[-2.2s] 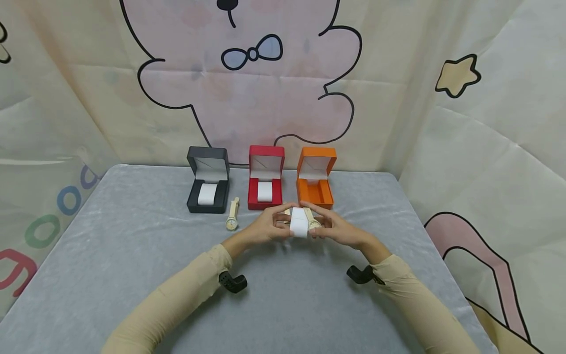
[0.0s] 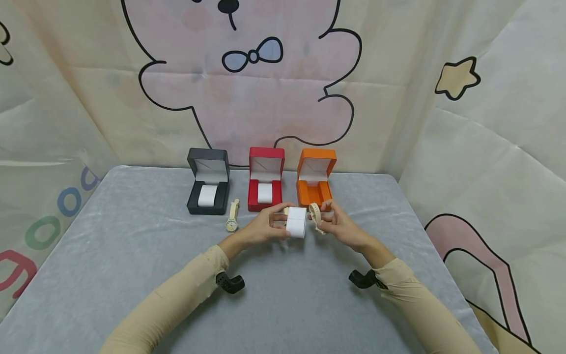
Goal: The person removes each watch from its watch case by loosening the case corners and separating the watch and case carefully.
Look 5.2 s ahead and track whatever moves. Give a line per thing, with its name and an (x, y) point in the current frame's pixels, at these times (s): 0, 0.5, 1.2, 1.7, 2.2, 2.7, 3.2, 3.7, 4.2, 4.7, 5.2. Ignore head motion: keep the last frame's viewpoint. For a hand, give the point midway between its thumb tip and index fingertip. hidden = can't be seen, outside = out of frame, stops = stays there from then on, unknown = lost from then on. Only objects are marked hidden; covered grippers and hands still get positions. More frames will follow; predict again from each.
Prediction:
cream wristwatch with round face: (316, 217) (318, 219) (323, 217) (327, 218) (332, 220) (337, 220) (339, 222) (342, 223) (345, 224) (349, 225) (353, 225)
white watch cushion: (296, 222) (294, 220) (295, 215) (299, 213) (302, 211) (307, 206) (308, 204) (306, 199) (310, 195) (314, 193) (316, 191)
left hand: (296, 220) (294, 217) (296, 214) (299, 211) (301, 208) (306, 204) (308, 201) (306, 197) (310, 193) (314, 191) (317, 188)
right hand: (322, 219) (319, 215) (324, 214) (329, 215) (334, 215) (340, 217) (343, 218) (346, 218) (349, 219) (353, 221) (357, 220)

